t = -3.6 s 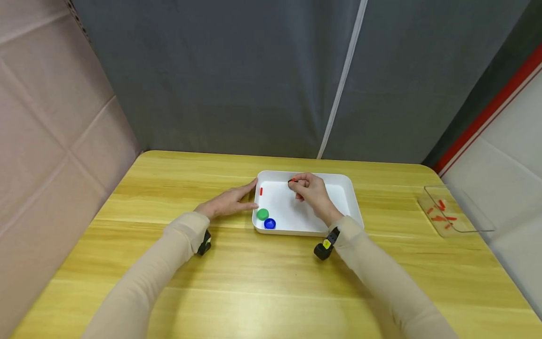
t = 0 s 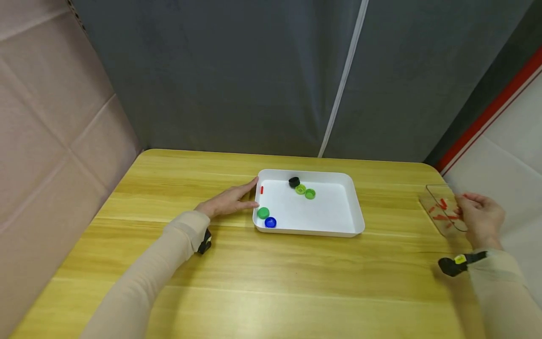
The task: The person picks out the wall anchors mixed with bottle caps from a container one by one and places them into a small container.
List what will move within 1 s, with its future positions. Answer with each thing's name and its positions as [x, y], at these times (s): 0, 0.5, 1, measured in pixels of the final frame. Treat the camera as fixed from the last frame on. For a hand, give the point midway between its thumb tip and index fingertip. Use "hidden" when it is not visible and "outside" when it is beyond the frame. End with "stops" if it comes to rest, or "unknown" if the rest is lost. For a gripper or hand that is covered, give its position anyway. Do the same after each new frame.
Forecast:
red wall anchor: [465, 196] [463, 200] [453, 202]
right hand: [463, 195] [458, 201] [454, 205]

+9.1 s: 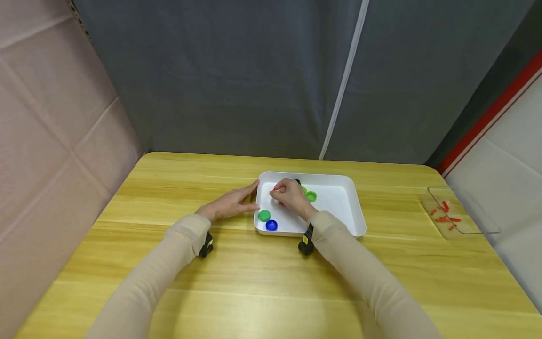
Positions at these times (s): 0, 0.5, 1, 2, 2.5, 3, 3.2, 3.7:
red wall anchor: [276, 190] [285, 190] [297, 181] [321, 180] [332, 179] [352, 178] [365, 179] [396, 185]
right hand: [272, 193] [281, 193] [294, 185] [318, 183] [331, 182] [351, 181] [362, 182] [394, 187]

